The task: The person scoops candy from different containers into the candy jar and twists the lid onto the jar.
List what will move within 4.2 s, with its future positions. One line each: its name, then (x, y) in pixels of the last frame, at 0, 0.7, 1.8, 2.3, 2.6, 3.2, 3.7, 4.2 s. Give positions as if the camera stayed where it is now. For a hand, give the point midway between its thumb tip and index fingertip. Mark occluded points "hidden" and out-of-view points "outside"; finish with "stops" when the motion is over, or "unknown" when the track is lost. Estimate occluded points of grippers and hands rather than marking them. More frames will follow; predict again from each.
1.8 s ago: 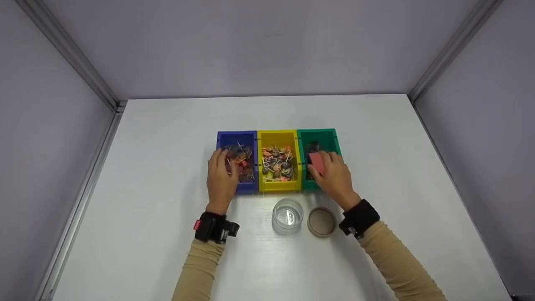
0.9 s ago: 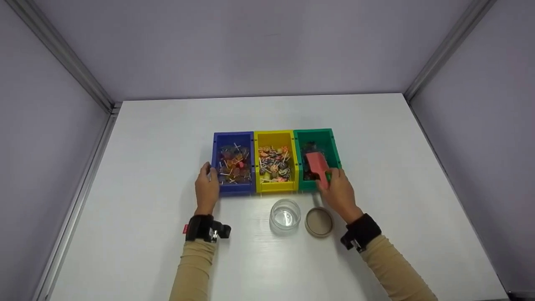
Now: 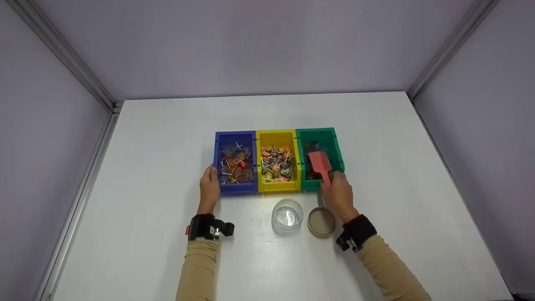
red plastic scoop: (320, 164) (321, 165) (325, 163) (324, 169) (325, 172) (330, 172) stops
right hand: (326, 178) (330, 177) (332, 166) (334, 168) (335, 166) (337, 162) stops

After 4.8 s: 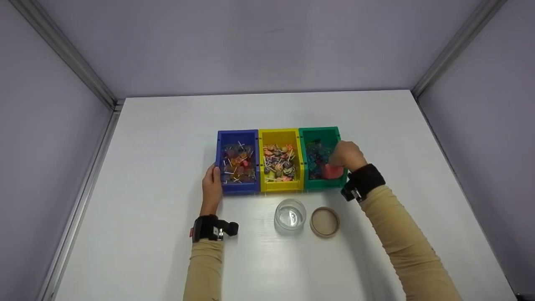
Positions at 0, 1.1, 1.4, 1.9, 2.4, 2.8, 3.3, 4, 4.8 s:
right hand: (336, 162) (330, 174) (328, 174) (335, 178) (333, 182) (334, 181) (334, 181) (336, 179) (340, 184)

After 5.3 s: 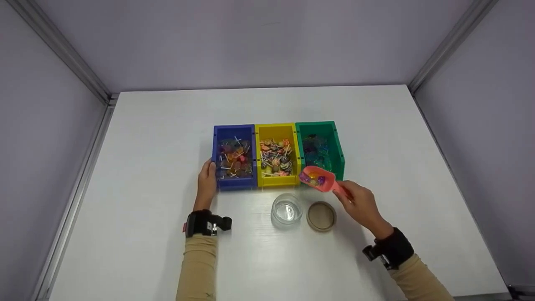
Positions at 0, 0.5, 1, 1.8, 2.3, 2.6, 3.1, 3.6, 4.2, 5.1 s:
red plastic scoop: (320, 179) (318, 190) (315, 198) (313, 202) (310, 203) (310, 202) (310, 202) (318, 197) (331, 180) (327, 164)
right hand: (334, 187) (333, 194) (331, 203) (328, 203) (324, 203) (324, 202) (326, 203) (332, 196) (344, 179) (339, 160)

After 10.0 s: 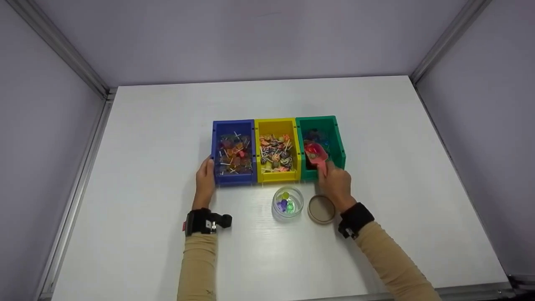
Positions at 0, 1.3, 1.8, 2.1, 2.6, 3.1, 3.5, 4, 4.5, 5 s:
red plastic scoop: (317, 156) (327, 162) (323, 177) (319, 187) (313, 198) (312, 199) (311, 199) (311, 198) (312, 198) (316, 196)
right hand: (322, 168) (338, 174) (340, 185) (334, 192) (329, 201) (328, 200) (326, 199) (325, 197) (326, 196) (330, 194)

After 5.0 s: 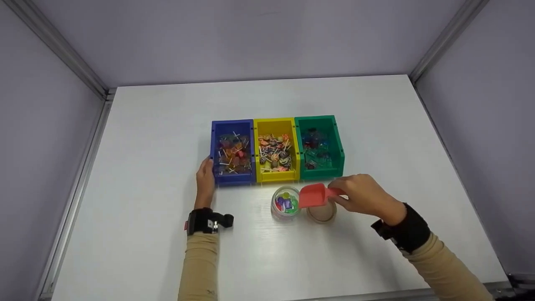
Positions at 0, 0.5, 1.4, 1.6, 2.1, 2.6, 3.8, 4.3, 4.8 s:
red plastic scoop: (315, 196) (323, 184) (331, 160) (331, 158) (329, 157) (328, 157) (316, 160) (316, 156) (314, 154)
right hand: (329, 194) (337, 183) (343, 158) (342, 156) (338, 155) (337, 155) (328, 161) (327, 161) (321, 164)

